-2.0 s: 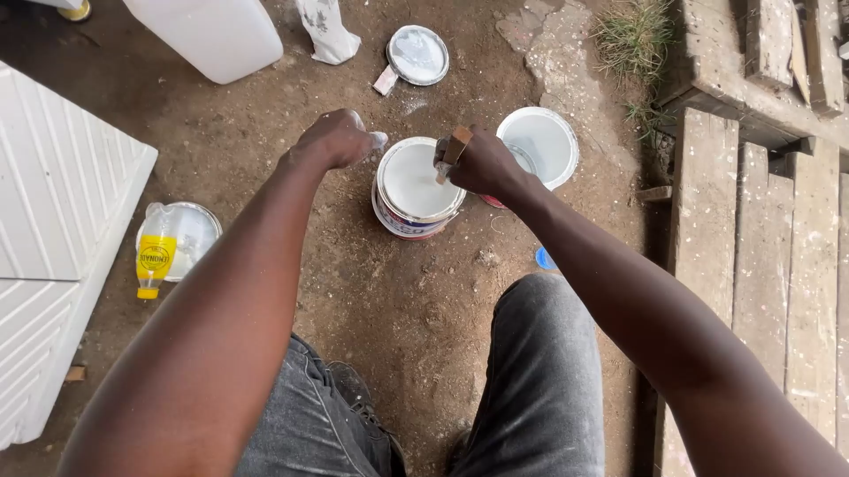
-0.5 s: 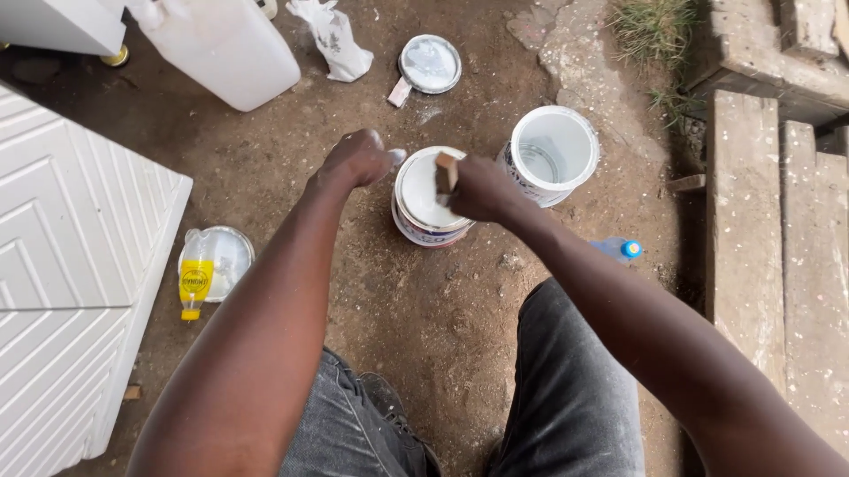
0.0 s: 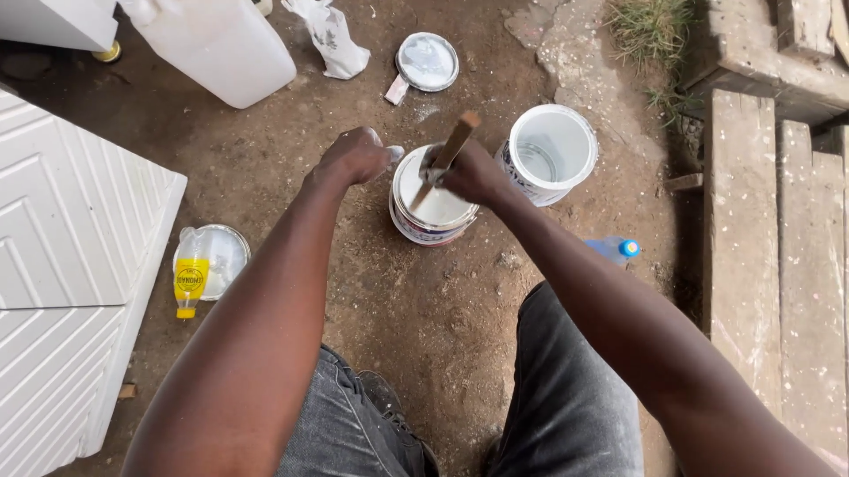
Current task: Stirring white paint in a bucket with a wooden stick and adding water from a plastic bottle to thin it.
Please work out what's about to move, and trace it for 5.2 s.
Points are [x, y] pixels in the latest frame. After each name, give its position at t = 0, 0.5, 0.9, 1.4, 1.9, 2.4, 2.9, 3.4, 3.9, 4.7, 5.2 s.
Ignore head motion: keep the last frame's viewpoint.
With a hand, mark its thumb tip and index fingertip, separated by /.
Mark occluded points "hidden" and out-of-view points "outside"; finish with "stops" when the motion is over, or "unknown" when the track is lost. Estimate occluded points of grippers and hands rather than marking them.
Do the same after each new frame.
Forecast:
wooden stirring stick: [444, 159] [460, 149] [458, 158] [440, 166] [463, 153] [454, 160] [465, 141] [466, 163] [521, 158] stops
paint-stained blue cloth: hidden hidden hidden hidden hidden hidden hidden [297, 271] [297, 271] [333, 249] [654, 316]
clear blue plastic water bottle: [609, 249] [609, 249] [609, 249] [609, 249] [609, 249] [609, 249] [609, 249] [609, 249] [609, 249] [627, 241] [670, 260]
blue bottle cap: [630, 248] [630, 248] [630, 248] [630, 248] [630, 248] [630, 248] [630, 248] [630, 248] [629, 236] [627, 222] [545, 184]
left hand: [383, 159]/[376, 168] [379, 158]/[373, 168] [377, 154]/[376, 161] [376, 158]/[373, 165] [375, 156]/[374, 162] [373, 159]/[373, 164] [368, 159]/[368, 160] [349, 151]/[351, 154] [272, 272]/[204, 271] [287, 254]/[280, 229] [575, 212]/[532, 241]
right hand: [431, 180]/[426, 174] [448, 163]/[448, 161] [462, 176]/[461, 172] [434, 182]/[427, 180] [453, 165]/[451, 161] [437, 178]/[436, 176] [452, 155]/[449, 154] [448, 178]/[448, 175] [526, 200]/[516, 166] [593, 245]/[596, 231] [542, 245]/[536, 198]

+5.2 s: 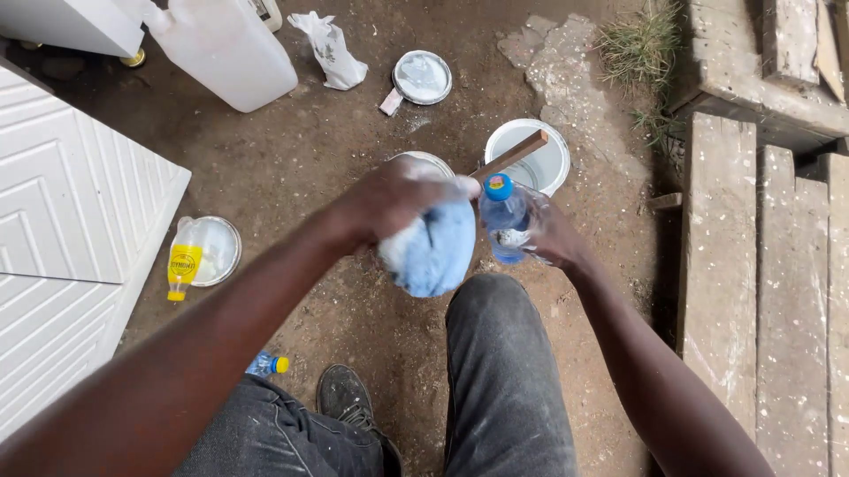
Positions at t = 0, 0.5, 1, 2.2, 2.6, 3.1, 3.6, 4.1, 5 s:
paint-stained blue cloth: [431, 245] [399, 263] [374, 239] [333, 88] [377, 151] [385, 167] [386, 165] [382, 162] [397, 173]
clear blue plastic water bottle: [505, 223] [481, 230] [458, 217] [375, 131] [408, 167] [398, 173] [405, 167] [374, 161] [400, 160]
blue bottle cap: [497, 186] [431, 176] hidden hidden [269, 243] stops
left hand: [476, 196]/[450, 225] [427, 198]/[413, 189] [397, 169]/[383, 181] [369, 73]/[369, 73] [396, 137]/[392, 158] [396, 156]/[413, 169] [399, 154]/[404, 161] [409, 155]/[407, 161] [410, 172]/[406, 183]
right hand: [494, 244]/[492, 199] [469, 243]/[461, 218] [431, 222]/[431, 189] [469, 188]/[476, 166] [480, 201]/[477, 181] [495, 194]/[492, 180] [495, 195]/[493, 181] [484, 188]/[481, 184] [494, 190]/[490, 177]

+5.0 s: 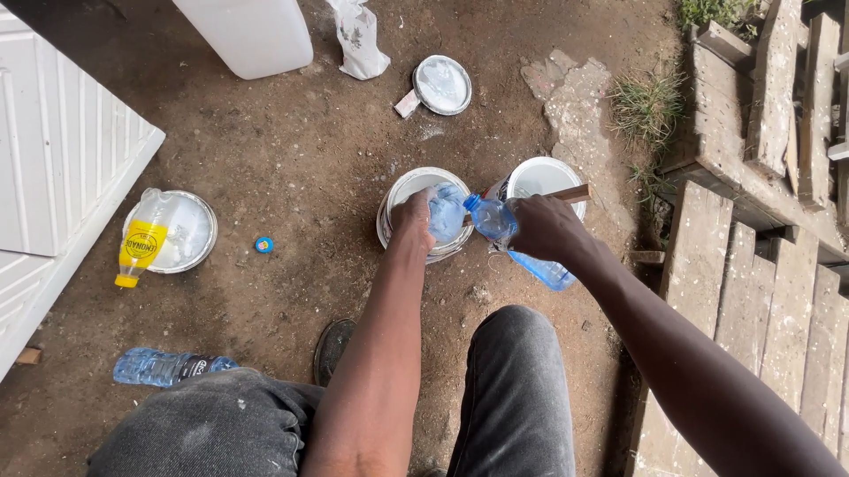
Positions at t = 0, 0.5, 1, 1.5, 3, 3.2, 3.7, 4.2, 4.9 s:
paint-stained blue cloth: [446, 212] [439, 191] [441, 207] [441, 202] [444, 195] [438, 200] [436, 199] [440, 205] [443, 202]
left hand: [434, 199]/[423, 206] [428, 180]/[428, 188] [433, 189]/[425, 196] [429, 205]/[419, 195] [420, 185]/[421, 198] [424, 184]/[425, 197] [427, 192]/[420, 198] [426, 194]/[431, 203] [426, 182]/[428, 186]
right hand: [524, 240]/[518, 224] [510, 243]/[507, 228] [514, 244]/[516, 230] [506, 248]/[502, 235] [516, 236]/[513, 226] [520, 238]/[517, 227] [515, 242]/[516, 237] [515, 240]/[512, 231] [517, 242]/[513, 228]

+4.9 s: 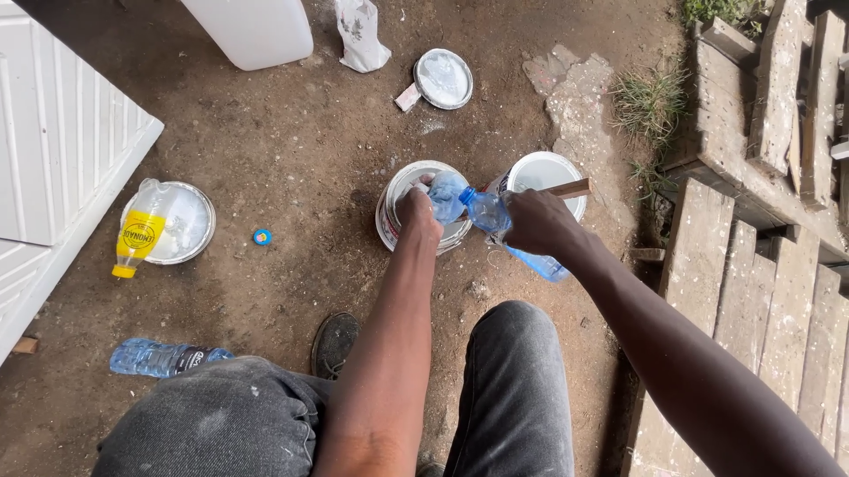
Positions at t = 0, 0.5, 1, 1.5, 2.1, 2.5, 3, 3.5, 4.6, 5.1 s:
paint-stained blue cloth: [446, 196] [440, 197] [444, 191] [445, 204] [443, 201] [445, 207] [445, 199] [426, 176] [443, 183] [438, 182]
clear blue plastic water bottle: [504, 228] [509, 230] [508, 226] [509, 234] [518, 227] [512, 236] [514, 216] [553, 242] [564, 270] [512, 251]
left hand: [429, 176]/[431, 180] [411, 176]/[422, 186] [433, 175]/[440, 174] [427, 199]/[430, 203] [431, 176]/[423, 196] [430, 188]/[425, 204] [438, 185]/[427, 195] [446, 186]/[428, 180] [448, 163]/[441, 157] [449, 166]/[428, 157]
right hand: [520, 236]/[516, 222] [522, 238]/[521, 223] [521, 232]/[519, 217] [523, 240]/[522, 230] [531, 234]/[523, 214] [528, 241]/[523, 232] [516, 229]/[510, 196] [538, 257]/[543, 227] [549, 290]/[552, 259] [517, 257]/[517, 256]

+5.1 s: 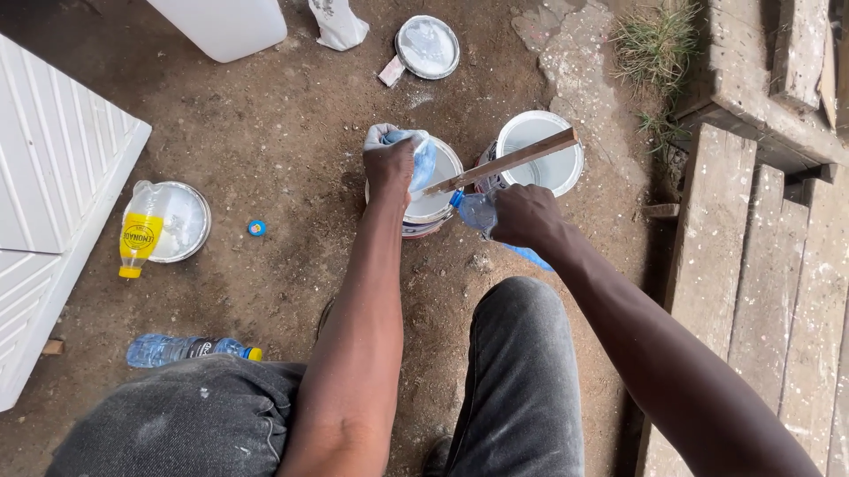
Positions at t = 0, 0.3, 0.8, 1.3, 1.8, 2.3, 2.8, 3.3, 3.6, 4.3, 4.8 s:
wooden stirring stick: [499, 166] [499, 166] [499, 166] [499, 166] [499, 166] [499, 166] [513, 174] [469, 185] [465, 184] [458, 172] [455, 163]
paint-stained blue cloth: [415, 158] [416, 159] [411, 152] [412, 150] [414, 159] [427, 155] [450, 129] [438, 140] [438, 133] stops
clear blue plastic water bottle: [492, 223] [485, 217] [485, 204] [546, 229] [554, 253] stops
left hand: [424, 140]/[402, 133] [421, 137]/[404, 132] [405, 118]/[406, 128] [426, 147]/[405, 147] [421, 145]/[397, 155] [446, 141]/[415, 147] [464, 117]/[432, 117] [434, 110]/[420, 129] [423, 110]/[423, 122] [406, 95]/[414, 125] [415, 95]/[417, 123]
right hand: [508, 228]/[508, 228] [508, 221]/[505, 227] [509, 224]/[506, 210] [535, 239]/[558, 214] [552, 271]/[582, 243] [593, 252]/[661, 237] [501, 174]/[521, 151] [451, 192]/[450, 185] [455, 184]/[449, 178] [454, 174]/[448, 167] [451, 168]/[447, 158]

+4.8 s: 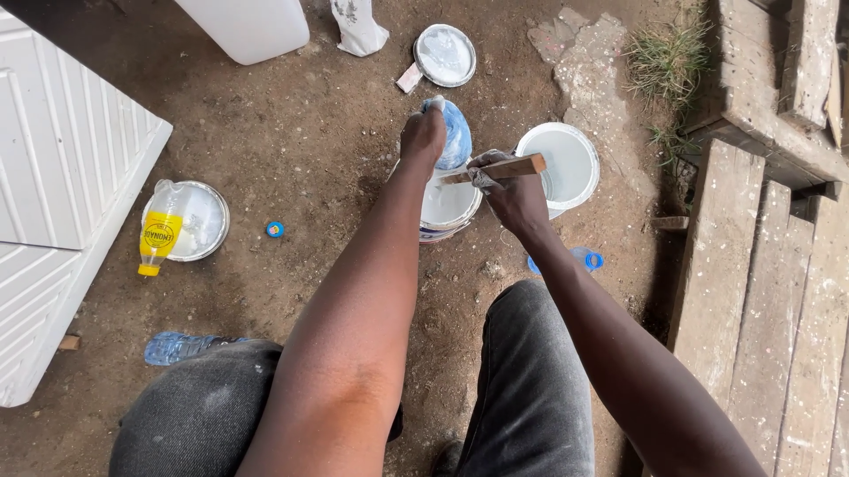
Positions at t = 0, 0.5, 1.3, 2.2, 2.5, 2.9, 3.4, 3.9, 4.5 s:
wooden stirring stick: [491, 171] [483, 181] [486, 161] [480, 174] [478, 174] [497, 160] [483, 169] [478, 152] [473, 170]
paint-stained blue cloth: [454, 134] [453, 119] [453, 115] [454, 121] [452, 121] [441, 121] [436, 77] [405, 93] [410, 105]
left hand: [440, 100]/[438, 127] [432, 85]/[438, 110] [428, 80]/[436, 103] [445, 84]/[437, 104] [455, 90]/[443, 103] [427, 82]/[431, 100] [455, 39]/[419, 30] [421, 59]/[390, 59] [432, 80]/[404, 71]
right hand: [473, 174]/[470, 163] [462, 186]/[459, 186] [467, 166]/[466, 161] [464, 179]/[458, 177] [466, 182]/[459, 179] [494, 173]/[494, 173] [471, 178]/[468, 177] [471, 157]/[464, 156] [464, 170]/[463, 170]

